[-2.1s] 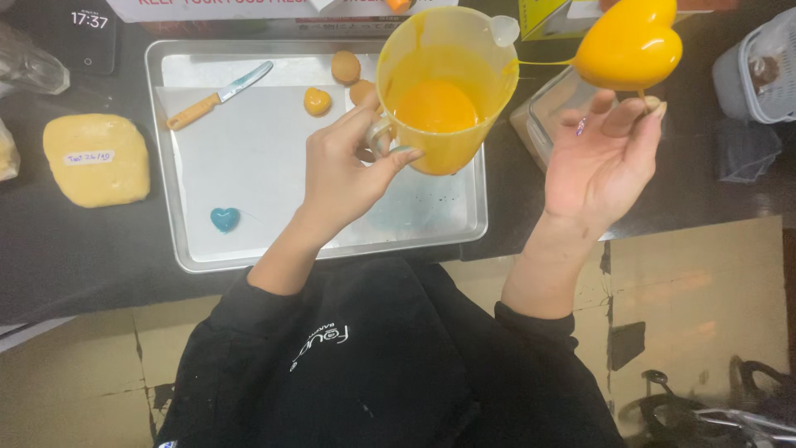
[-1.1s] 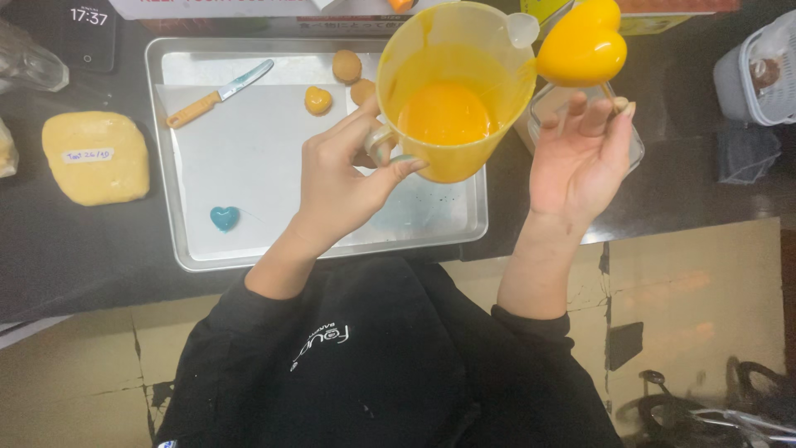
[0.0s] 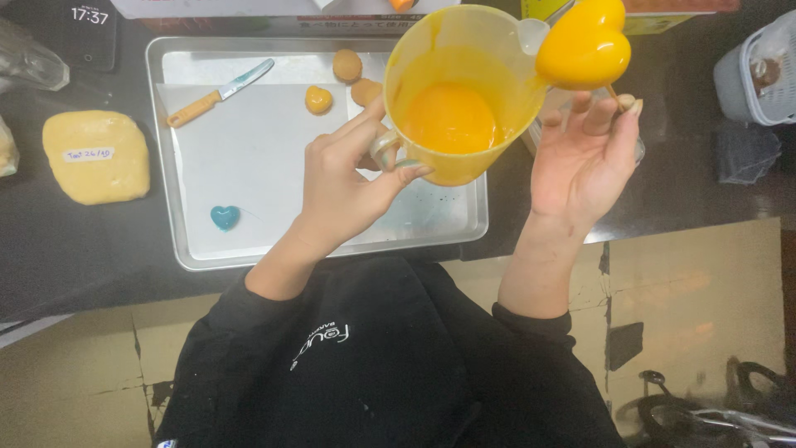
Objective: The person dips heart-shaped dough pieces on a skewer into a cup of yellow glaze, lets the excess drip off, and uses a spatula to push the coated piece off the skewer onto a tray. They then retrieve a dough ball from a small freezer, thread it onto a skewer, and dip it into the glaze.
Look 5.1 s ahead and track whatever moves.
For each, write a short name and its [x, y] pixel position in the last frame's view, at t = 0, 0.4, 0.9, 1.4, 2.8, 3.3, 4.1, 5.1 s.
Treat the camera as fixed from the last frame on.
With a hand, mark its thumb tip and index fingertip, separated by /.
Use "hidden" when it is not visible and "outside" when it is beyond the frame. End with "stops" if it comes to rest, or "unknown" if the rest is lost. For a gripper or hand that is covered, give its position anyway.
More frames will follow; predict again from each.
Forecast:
plastic measuring cup of yellow glaze: [463, 93] [457, 92] [450, 87] [468, 95] [435, 142] [430, 172] stops
yellow glazed heart: [585, 46] [602, 48] [648, 62] [594, 49] [520, 89] [485, 32] [483, 48] [488, 91]
wooden skewer: [614, 96] [625, 101] [624, 100] [623, 98] [575, 123] [492, 111] [476, 151] [469, 162]
left hand: [424, 170]/[401, 126] [421, 170]/[395, 102] [420, 152]/[397, 90] [426, 173]/[407, 114] [410, 183]/[385, 171] [402, 202]/[397, 182] [391, 166]/[396, 155] [394, 119]/[453, 117]
right hand: [637, 114]/[628, 106] [645, 121]/[637, 111] [674, 132]/[665, 122] [646, 119]/[638, 110] [622, 135]/[600, 133] [508, 168]/[503, 153] [482, 193]/[468, 182] [465, 193]/[462, 184]

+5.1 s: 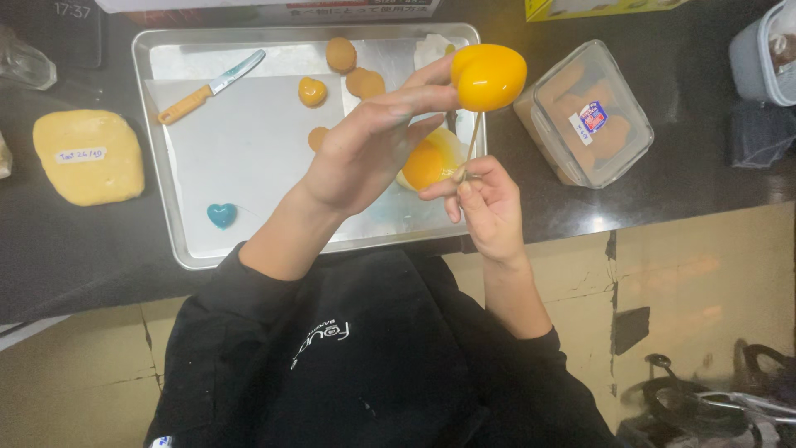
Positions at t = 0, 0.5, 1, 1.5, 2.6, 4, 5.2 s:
yellow glazed heart: [489, 77] [498, 59] [546, 81] [520, 115] [508, 128] [461, 205] [471, 216]
wooden skewer: [470, 152] [474, 145] [509, 155] [504, 169] [488, 179] hidden hidden
left hand: [389, 112]/[451, 108] [401, 128]/[457, 102] [409, 151]/[433, 112] [374, 179]/[398, 144] [424, 89]/[425, 80] [352, 201]/[425, 158] [350, 196]/[448, 169]
right hand: [466, 184]/[463, 175] [471, 176]/[468, 168] [497, 183]/[497, 175] [496, 197]/[498, 190] [475, 209]/[472, 202] [447, 204]/[456, 193] [459, 211]/[466, 200]

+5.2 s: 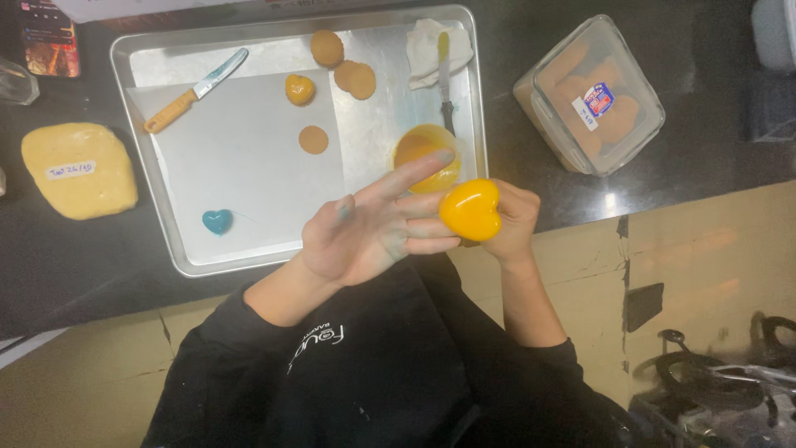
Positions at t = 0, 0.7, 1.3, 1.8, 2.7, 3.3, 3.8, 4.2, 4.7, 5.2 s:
yellow glazed heart: [471, 209] [398, 136] [423, 140] [446, 172] [451, 177] stops
wooden skewer: hidden [494, 82] [618, 78] [593, 275] [580, 267] [574, 265] [574, 266] [575, 263] [605, 240] [590, 232]
left hand: [341, 202]/[445, 163] [275, 178]/[349, 102] [337, 254]/[356, 128] [384, 319]/[379, 176] [387, 326]/[386, 180] stops
right hand: [461, 202]/[467, 190] [507, 81]/[504, 74] [609, 76]/[603, 68] [577, 275]/[589, 249] [549, 274]/[566, 243] [548, 271]/[565, 239] [549, 267]/[564, 239] [552, 264]/[566, 236] [589, 247]/[592, 226] [571, 240]/[574, 214]

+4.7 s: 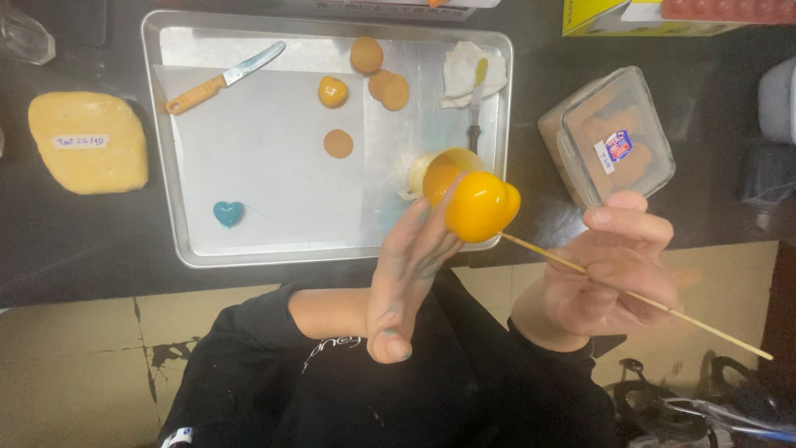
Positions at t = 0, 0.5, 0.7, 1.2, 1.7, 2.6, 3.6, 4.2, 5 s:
yellow glazed heart: [483, 207] [483, 207] [482, 207] [483, 207] [484, 207] [455, 152] [361, 129] [359, 131] [390, 136]
wooden skewer: [636, 296] [627, 289] [629, 288] [632, 276] [636, 254] hidden [521, 108] stops
black-handled offset spatula: [475, 112] [475, 112] [475, 112] [475, 112] [475, 112] [475, 112] [461, 114] [476, 222] [540, 237]
left hand: [398, 345]/[417, 196] [398, 345]/[417, 197] [399, 346]/[419, 197] [400, 345]/[419, 195] [400, 345]/[421, 196] [368, 222]/[402, 131] [260, 180]/[308, 107] [256, 181]/[303, 108] [283, 178]/[339, 105]
right hand: [604, 292]/[607, 270] [592, 285]/[593, 258] [592, 287]/[597, 259] [594, 279]/[593, 249] [606, 262]/[595, 234] outside/[787, 198] [457, 125]/[469, 129] [493, 237]/[477, 248] [547, 273]/[544, 259]

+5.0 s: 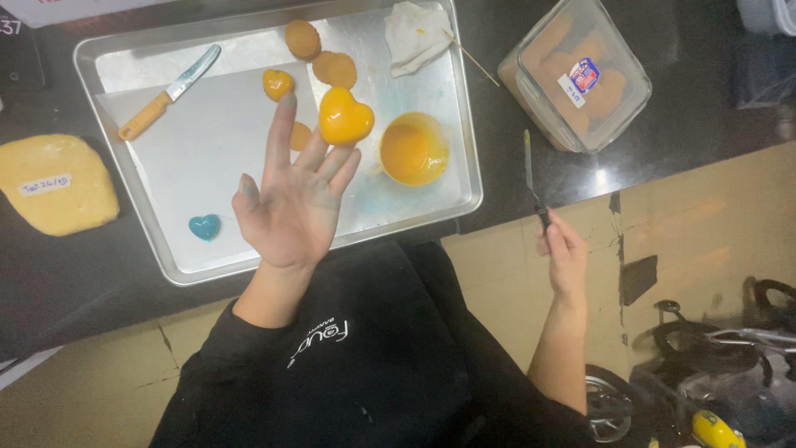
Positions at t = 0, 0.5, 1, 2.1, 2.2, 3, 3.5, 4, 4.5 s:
yellow glazed heart: [345, 117] [392, 153] [414, 174] [417, 172] [417, 172] [448, 163] [454, 165] [455, 167] [438, 171]
black-handled offset spatula: [536, 193] [592, 156] [555, 154] [522, 160] [522, 160] [541, 170] [536, 177] [534, 181] [513, 182]
left hand: [241, 179]/[290, 98] [271, 167]/[355, 114] [296, 174]/[381, 129] [311, 165]/[390, 133] [312, 164]/[390, 132] [385, 209]/[387, 134] [373, 186]/[389, 140] [374, 190]/[393, 146] [352, 127]/[341, 60]
right hand: [552, 228]/[546, 215] [652, 174]/[665, 166] [644, 143]/[629, 136] [592, 145]/[585, 136] [591, 146]/[584, 137] [603, 165]/[597, 155] [591, 176]/[589, 169] [590, 181]/[585, 174] [567, 182]/[563, 176]

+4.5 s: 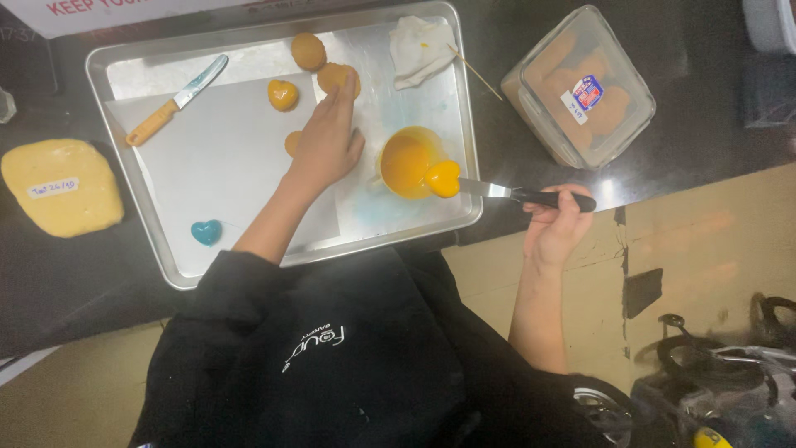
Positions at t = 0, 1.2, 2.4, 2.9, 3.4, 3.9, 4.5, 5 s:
yellow glazed heart: [442, 179] [445, 182] [457, 160] [460, 157] [480, 156] [480, 149] [462, 157] [475, 159]
black-handled offset spatula: [516, 193] [508, 204] [524, 185] [520, 185] [541, 189] [555, 183] [520, 187] [534, 191]
left hand: [357, 134]/[348, 69] [383, 67]/[393, 56] [337, 109]/[325, 70] [318, 125]/[301, 90] [306, 132]/[300, 107] [319, 136]/[314, 112] [321, 140]/[316, 117] unknown
right hand: [570, 194]/[567, 188] [552, 207]/[552, 202] [574, 195]/[572, 188] [561, 194]/[561, 188] [587, 203]/[585, 196] [611, 202]/[609, 190] [560, 199]/[562, 193] [578, 206]/[578, 199]

